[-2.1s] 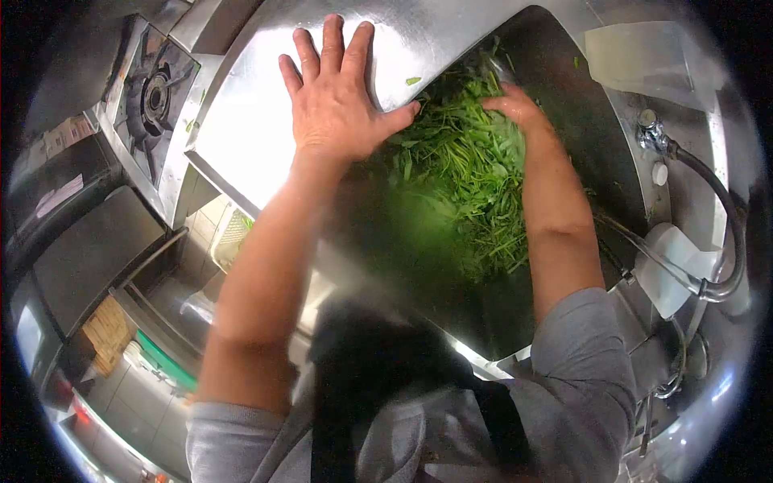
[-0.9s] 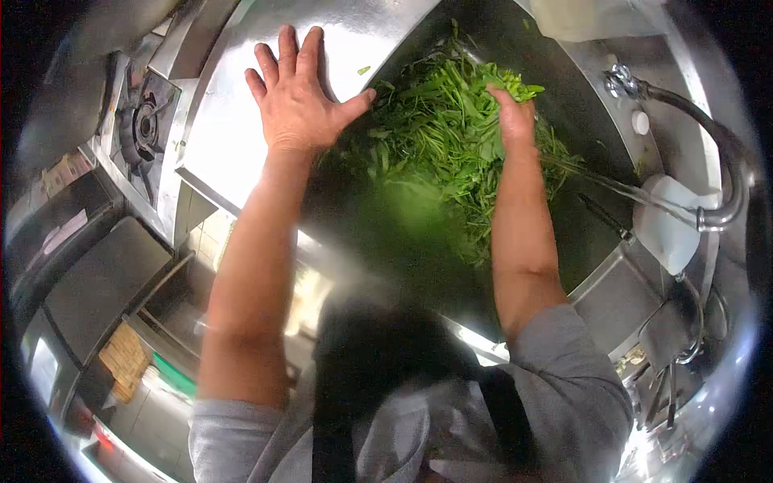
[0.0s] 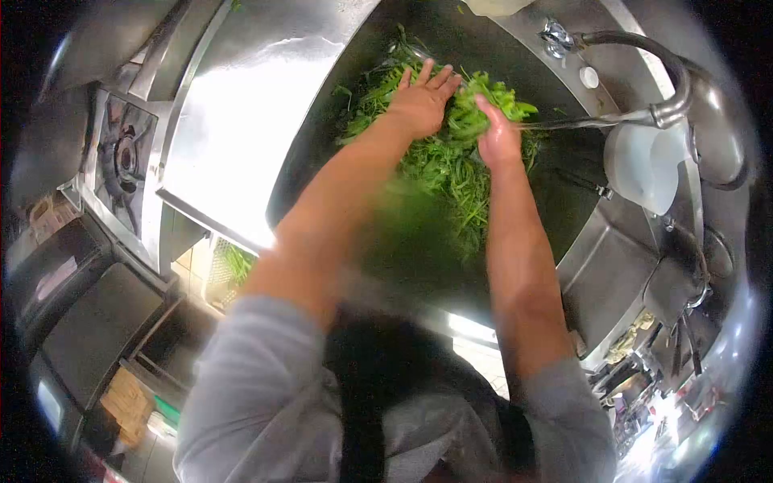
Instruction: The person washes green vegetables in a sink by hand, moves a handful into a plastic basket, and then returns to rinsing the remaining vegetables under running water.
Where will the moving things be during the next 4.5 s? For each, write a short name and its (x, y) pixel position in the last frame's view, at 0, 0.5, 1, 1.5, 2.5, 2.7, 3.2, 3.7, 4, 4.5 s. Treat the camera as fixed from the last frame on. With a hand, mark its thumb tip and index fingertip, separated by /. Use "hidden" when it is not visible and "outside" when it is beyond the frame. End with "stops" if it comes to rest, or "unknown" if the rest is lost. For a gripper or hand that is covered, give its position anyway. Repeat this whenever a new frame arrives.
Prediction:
bunch of leafy green stalks: (481, 111) (525, 164) (541, 155) (559, 177) (592, 210) (603, 213) (599, 217) (601, 213) (606, 218) (621, 235)
left hand: (426, 99)/(455, 72) (493, 120)/(480, 72) (572, 174)/(557, 136) (567, 159)/(538, 104) (592, 166)/(585, 123) (599, 170)/(583, 121) (598, 175)/(596, 138) (594, 183)/(591, 140) (589, 180)/(579, 137) (539, 133)/(536, 114)
right hand: (481, 107)/(492, 100) (552, 139)/(544, 122) (563, 148)/(568, 105) (573, 217)/(574, 178) (607, 252)/(608, 215) (615, 250)/(618, 215) (608, 255)/(609, 220) (609, 251)/(612, 214) (615, 254)/(620, 218) (619, 264)/(630, 234)

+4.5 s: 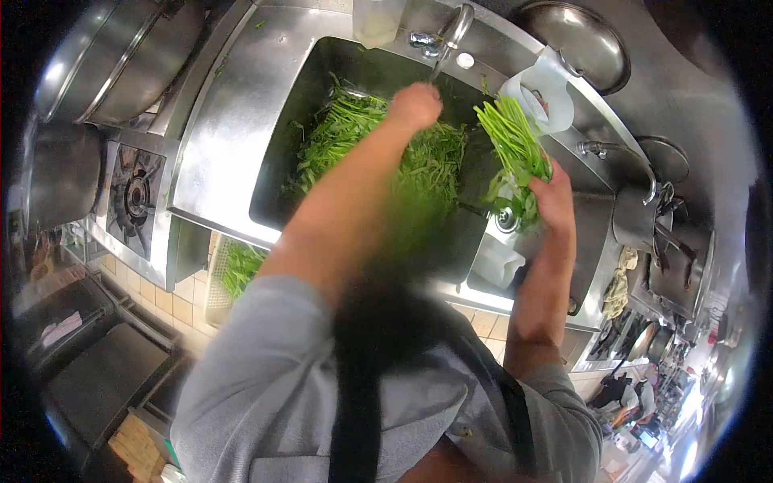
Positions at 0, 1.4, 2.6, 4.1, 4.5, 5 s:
bunch of leafy green stalks: (517, 151) (434, 111) (485, 130) (374, 131) (384, 131) (377, 124)
left hand: (435, 113)/(432, 103) (415, 81)/(415, 61) (439, 101)/(438, 83) (376, 104)/(374, 98) (388, 117)/(383, 113) (382, 94)/(375, 85)
right hand: (527, 174)/(527, 148) (442, 135)/(439, 115) (495, 153)/(490, 141) (387, 97)/(383, 86) (399, 83)/(403, 92) (417, 59)/(412, 64)

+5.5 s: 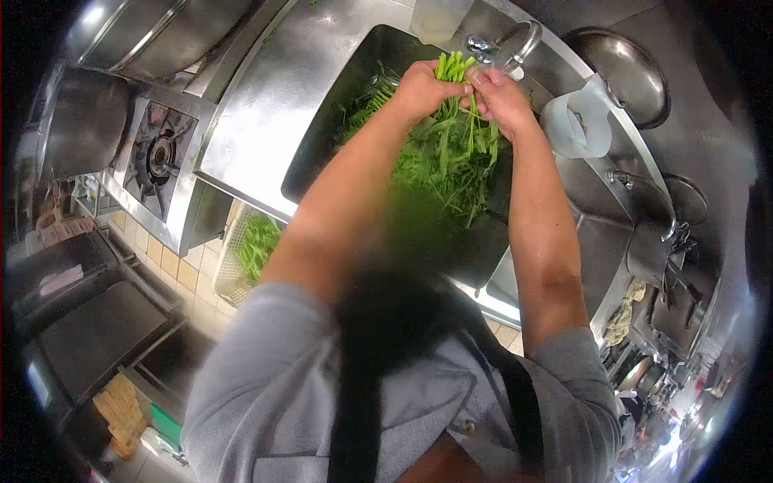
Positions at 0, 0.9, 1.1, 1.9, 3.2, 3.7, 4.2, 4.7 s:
bunch of leafy green stalks: (457, 115) (440, 113) (434, 115) (458, 111) (453, 141) (453, 144) (453, 144) (452, 131)
left hand: (470, 88)/(465, 78) (449, 76)/(443, 72) (450, 80)/(442, 79) (471, 71)/(467, 63) (463, 108)/(461, 102) (457, 114)/(462, 108) (459, 117)/(465, 110) (440, 89)/(444, 84)
right hand: (471, 68)/(467, 80) (497, 81)/(492, 80) (505, 73)/(497, 78) (476, 66)/(472, 67) (466, 81)/(464, 83) (463, 93)/(460, 93) (463, 91)/(461, 90) (495, 62)/(492, 64)

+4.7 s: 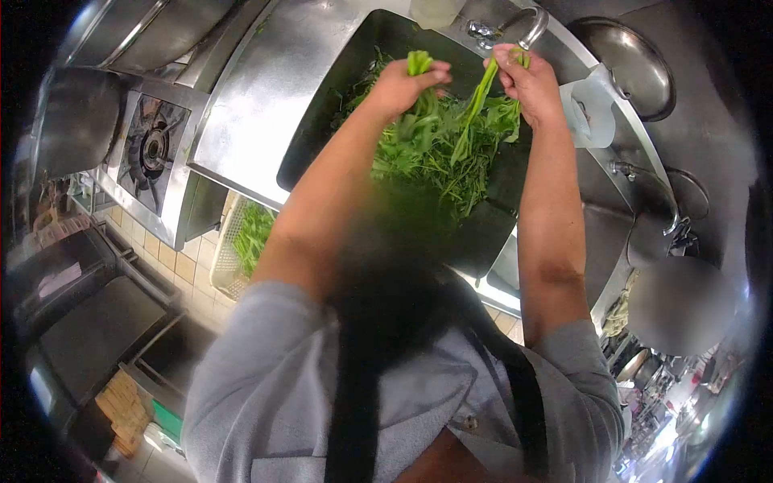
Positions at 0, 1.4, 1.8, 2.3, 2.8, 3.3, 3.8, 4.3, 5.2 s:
bunch of leafy green stalks: (453, 118) (460, 127) (463, 120) (463, 121) (469, 107) (465, 108) (473, 121) (505, 119) (471, 113)
left hand: (441, 75)/(445, 70) (460, 87)/(459, 76) (454, 94)/(455, 86) (443, 84)/(443, 86) (472, 66)/(472, 57) (468, 68)/(465, 64) (465, 81)/(460, 69) (435, 75)/(437, 67) (469, 72)/(467, 67)
right hand: (498, 48)/(495, 50) (483, 68)/(478, 70) (499, 50)/(490, 51) (494, 60)/(490, 64) (487, 57)/(486, 55) (472, 77)/(477, 75) (498, 61)/(494, 63) (519, 55)/(513, 57) (483, 72)/(483, 73)

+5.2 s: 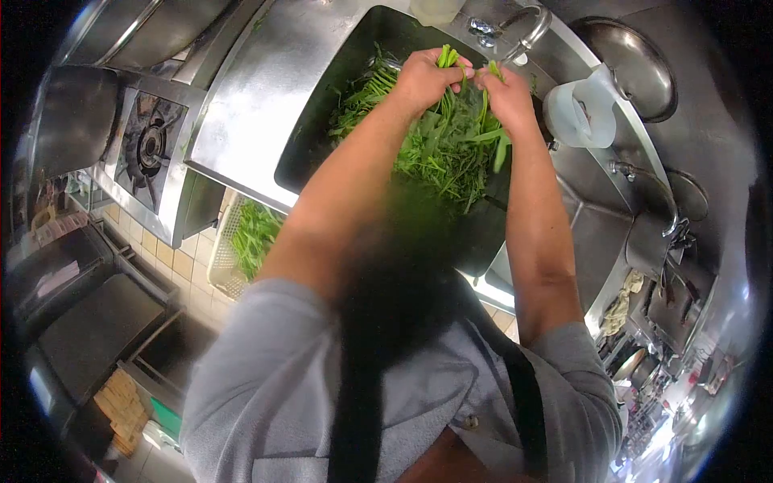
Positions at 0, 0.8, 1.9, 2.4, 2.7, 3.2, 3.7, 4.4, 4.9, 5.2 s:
bunch of leafy green stalks: (471, 111) (465, 124) (469, 122) (474, 126) (477, 129) (492, 137) (497, 143) (486, 114) (490, 111) (497, 95)
left hand: (470, 70)/(468, 65) (461, 62)/(468, 57) (473, 51)/(472, 50) (458, 55)/(458, 54) (441, 43)/(454, 45) (484, 73)/(485, 75) (498, 95)/(498, 99) (449, 86)/(450, 90) (447, 80)/(444, 84) (474, 82)/(466, 75)
right hand: (484, 70)/(484, 71) (457, 82)/(457, 83) (470, 75)/(471, 74) (508, 71)/(501, 72) (477, 91)/(476, 89) (493, 122)/(495, 123) (498, 129)/(502, 132) (515, 56)/(510, 60) (492, 60)/(486, 59) (521, 49)/(515, 49)

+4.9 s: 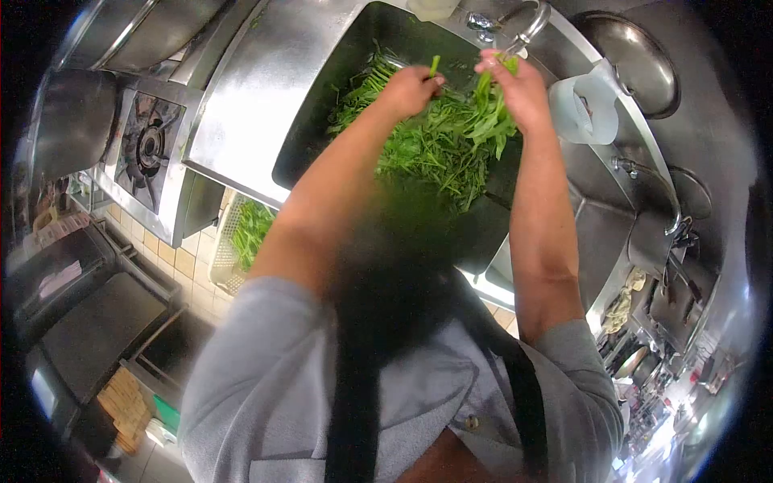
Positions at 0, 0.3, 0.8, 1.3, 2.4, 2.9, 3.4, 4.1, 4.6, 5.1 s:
bunch of leafy green stalks: (489, 106) (497, 90) (460, 122) (236, 238) (243, 232) stops
bunch of leafy green stalks: hidden hidden hidden hidden hidden (394, 97) (389, 99) (399, 91) (404, 94) (426, 106)
left hand: (445, 76)/(442, 79) (472, 78)/(464, 70) (460, 150)/(432, 94) (241, 243)/(225, 236) (264, 158)/(236, 141) (303, 101)/(284, 72) (304, 103)/(286, 71) (304, 102)/(286, 70) (304, 103)/(287, 70) (385, 104)/(400, 84)
right hand: (490, 55)/(484, 54) (520, 43)/(514, 43) (474, 86)/(468, 84) (447, 140)/(436, 123) (470, 31)/(462, 27) (390, 77)/(395, 67) (382, 82)/(389, 66) (394, 79)/(402, 80) (393, 86)/(400, 85) (423, 92)/(433, 95)

